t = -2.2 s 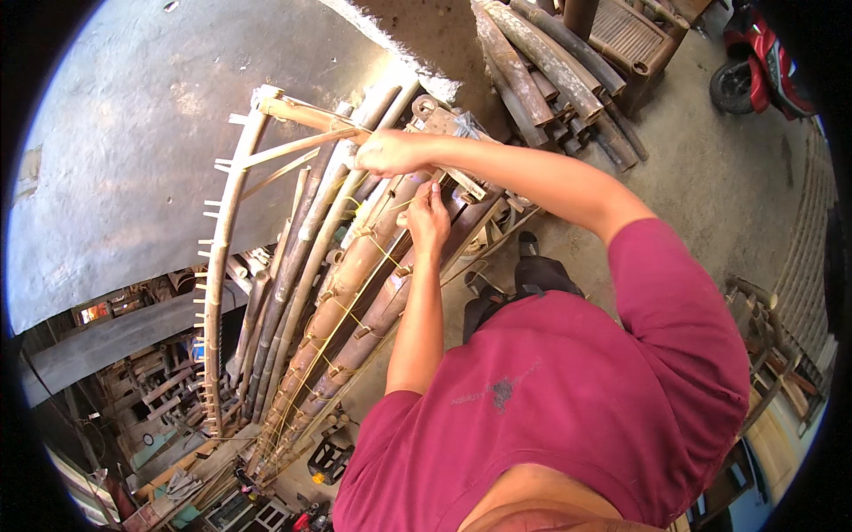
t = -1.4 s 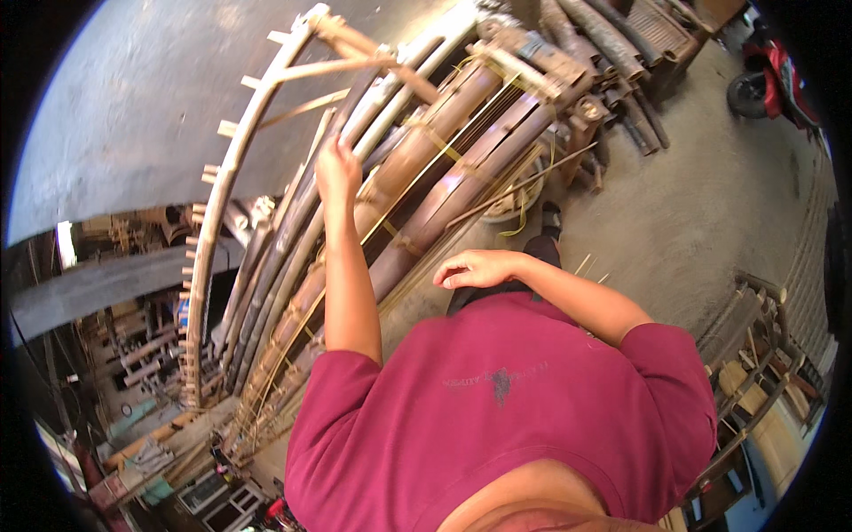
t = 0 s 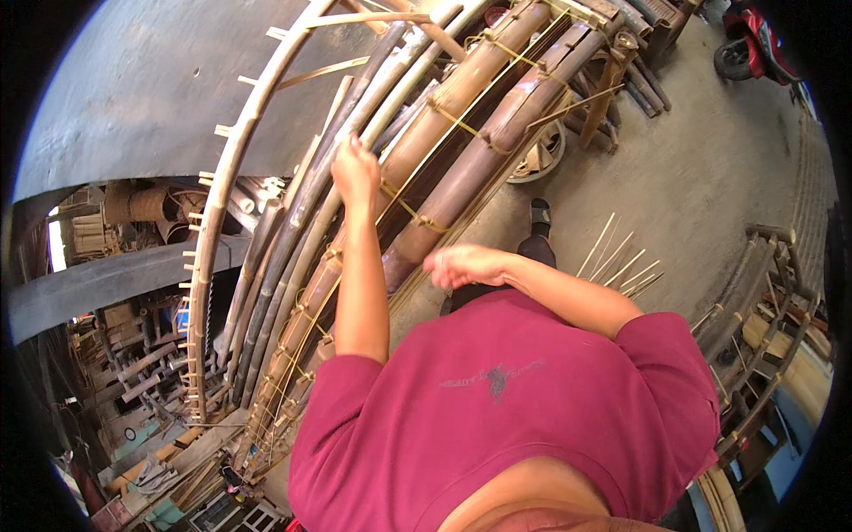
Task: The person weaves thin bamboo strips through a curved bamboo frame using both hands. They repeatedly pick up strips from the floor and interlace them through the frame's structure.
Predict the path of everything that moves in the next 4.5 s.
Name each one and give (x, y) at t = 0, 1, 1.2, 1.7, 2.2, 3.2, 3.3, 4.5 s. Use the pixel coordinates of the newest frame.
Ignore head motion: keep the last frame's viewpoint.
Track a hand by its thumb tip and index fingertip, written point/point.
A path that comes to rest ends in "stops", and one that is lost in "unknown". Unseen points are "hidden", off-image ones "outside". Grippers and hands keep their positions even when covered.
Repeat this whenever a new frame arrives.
yellow cord: hidden hidden hidden (295, 299) (356, 283) (356, 268) stops
left hand: (361, 142)/(360, 140) (329, 145)/(334, 141) (342, 164)/(340, 162) (342, 267)/(337, 249) (334, 258)/(342, 256) (319, 310)/(322, 302) (317, 313)/(321, 306) (304, 345)/(303, 335)
right hand: (435, 253)/(434, 269) (423, 278)/(437, 276) (405, 337)/(400, 326) (286, 293)/(300, 284) (375, 328)/(393, 326) (279, 309)/(297, 294) (265, 320)/(284, 317) (258, 372)/(271, 358)

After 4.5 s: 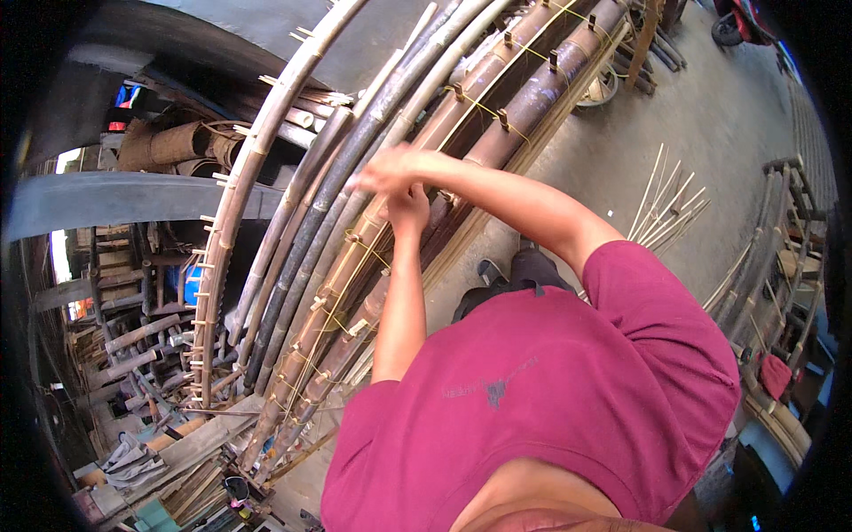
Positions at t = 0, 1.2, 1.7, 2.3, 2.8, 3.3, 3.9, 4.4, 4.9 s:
yellow cord: (393, 193) (420, 186) (420, 186) hidden hidden hidden hidden hidden hidden
yellow cord: (369, 249) (369, 249) (352, 271) (377, 249) (390, 233) hidden hidden hidden hidden
yellow cord: hidden hidden hidden hidden (303, 360) (333, 344) (338, 326) stops
yellow cord: hidden hidden hidden hidden hidden hidden hidden (329, 344) (296, 376)
left hand: (418, 180)/(412, 176) (376, 258)/(368, 248) (371, 254)/(374, 249) (331, 206)/(329, 202) (350, 304)/(340, 294) (333, 308)/(338, 305) (314, 260)/(318, 256) (298, 278)/(300, 273) (316, 358)/(312, 348)
right hand: (353, 188)/(370, 186) (424, 244)/(411, 252) (320, 272)/(339, 280) (381, 353)/(392, 348) (283, 361)/(295, 363) (359, 386)/(375, 377) (367, 366)/(383, 359) (387, 356)/(394, 348) (270, 393)/(283, 390)

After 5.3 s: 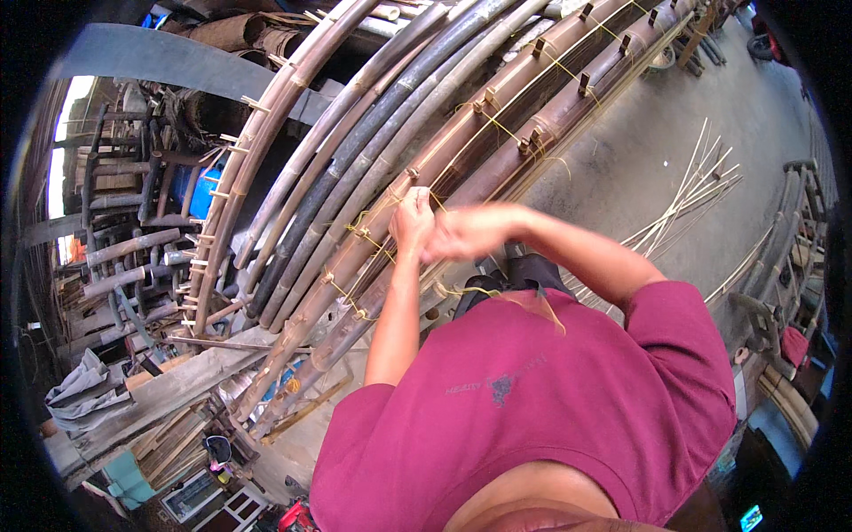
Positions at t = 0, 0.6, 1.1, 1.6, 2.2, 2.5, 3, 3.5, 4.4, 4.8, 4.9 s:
yellow cord: (439, 213) (437, 195) (435, 196) (435, 196) (435, 196) (435, 196) (435, 196) hidden hidden hidden hidden
yellow cord: (346, 297) (346, 297) (315, 286) (389, 258) (388, 244) (388, 244) (388, 244) (388, 244) hidden hidden hidden
yellow cord: hidden hidden hidden (330, 278) (345, 291) (274, 333) (356, 307) (372, 307) hidden hidden hidden
left hand: (424, 193)/(422, 192) (378, 148)/(371, 149) (385, 246)/(376, 233) (367, 227)/(378, 229) (323, 266)/(323, 264) (358, 294)/(359, 288) (346, 286)/(353, 283) (328, 206)/(318, 201) (602, 298)/(602, 290) (602, 291)/(602, 285) (594, 291)/(593, 285)
right hand: (425, 255)/(441, 255) (443, 303)/(442, 293) (325, 257)/(349, 245) (404, 301)/(420, 302) (378, 328)/(376, 328) (289, 329)/(305, 326) (375, 346)/(394, 338) (554, 261)/(545, 276) (615, 284)/(613, 285) (627, 290)/(625, 292) (639, 295)/(636, 297)

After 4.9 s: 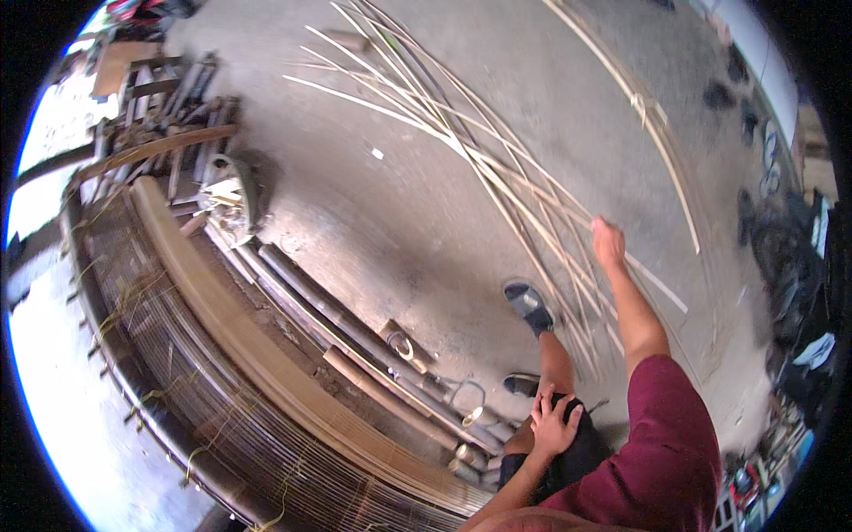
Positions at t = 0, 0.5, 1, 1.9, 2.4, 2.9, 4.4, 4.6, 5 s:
thin bamboo strip: (532, 184) (435, 125) (165, 526) (83, 412) (89, 356) (50, 318) hidden hidden hidden
yellow cord: hidden hidden hidden hidden hidden hidden (88, 234) (76, 223) (61, 260)
left hand: (579, 409)/(572, 397) (465, 429)/(462, 415) outside (142, 450)/(149, 448) (84, 298)/(89, 299) (87, 284)/(93, 284) (85, 268)/(92, 277) (79, 235)/(83, 240) (72, 240)/(79, 239)
right hand: (595, 224)/(598, 227) (508, 236)/(505, 218) outside (130, 312)/(142, 314) (96, 223)/(102, 228) (83, 233)/(88, 235) (83, 212)/(89, 212) (64, 201)/(66, 207) (53, 278)/(59, 270)

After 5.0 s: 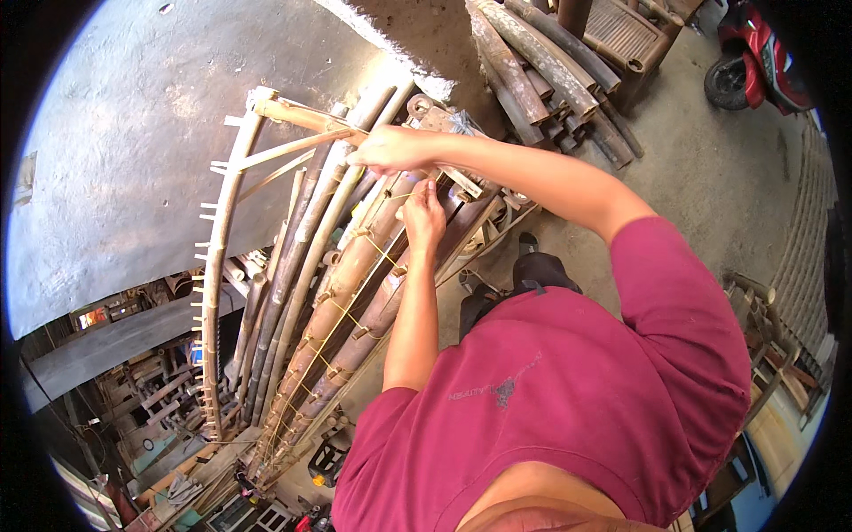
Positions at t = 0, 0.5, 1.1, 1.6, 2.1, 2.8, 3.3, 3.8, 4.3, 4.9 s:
yellow cord: (395, 190) (444, 190) (421, 198) (421, 198) (421, 198) hidden hidden hidden hidden hidden
yellow cord: (346, 314) (342, 319) (338, 324) (351, 332) (348, 313) stops
yellow cord: hidden hidden (312, 365) (312, 365) (311, 357) (310, 347) (318, 361) stops
yellow cord: hidden hidden hidden hidden hidden (304, 379) (305, 379) (306, 379) (288, 392) (307, 382)
left hand: (433, 182)/(434, 183) (372, 128)/(375, 127) (358, 306)/(350, 301) (348, 301)/(352, 298) (314, 248)/(315, 243) (322, 336)/(325, 326) (280, 326)/(290, 320) (284, 355)/(285, 349) (306, 368)/(309, 361) (280, 330)/(281, 323)
right hand: (355, 163)/(375, 178) (470, 255)/(486, 257) (344, 328)/(343, 338) (374, 370)/(391, 362) (377, 363)/(393, 359) (282, 336)/(300, 316) (340, 395)/(357, 392) (333, 393)/(331, 396) (264, 372)/(275, 375) (325, 423)/(335, 418)

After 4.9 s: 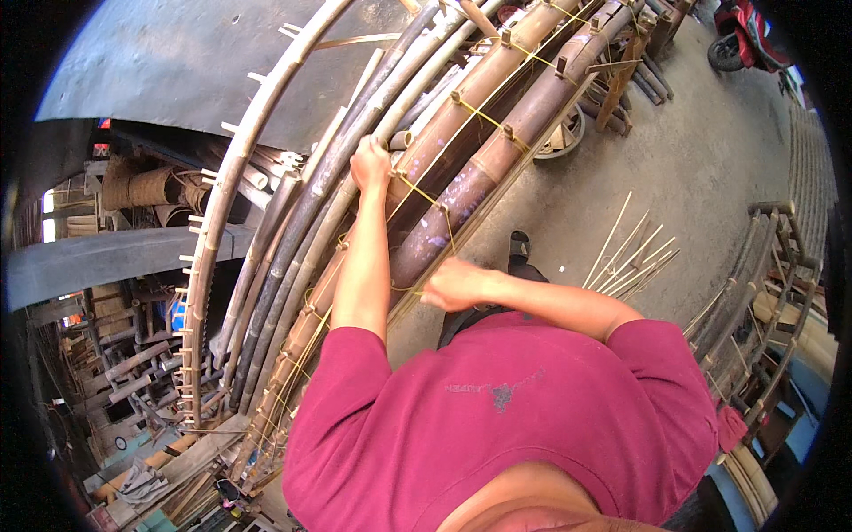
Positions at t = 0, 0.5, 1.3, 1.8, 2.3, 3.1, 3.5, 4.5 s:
yellow cord: (332, 268) (307, 280) (369, 263) (369, 258) (369, 258) (369, 258) (369, 258) hidden
yellow cord: hidden hidden hidden (337, 316) (306, 321) (327, 317) stops
left hand: (375, 139)/(374, 137) (372, 252)/(365, 242) (319, 193)/(318, 196) (324, 317)/(321, 305) (333, 300)/(336, 293) (287, 289)/(281, 280) (286, 384)/(284, 379) (301, 346)/(305, 342)
right hand: (427, 300)/(441, 295) (314, 285)/(327, 295) (391, 324)/(405, 319) (374, 313)/(367, 318) (262, 307)/(283, 313) (352, 376)/(352, 367) (334, 403)/(339, 397) (308, 412)/(325, 406)

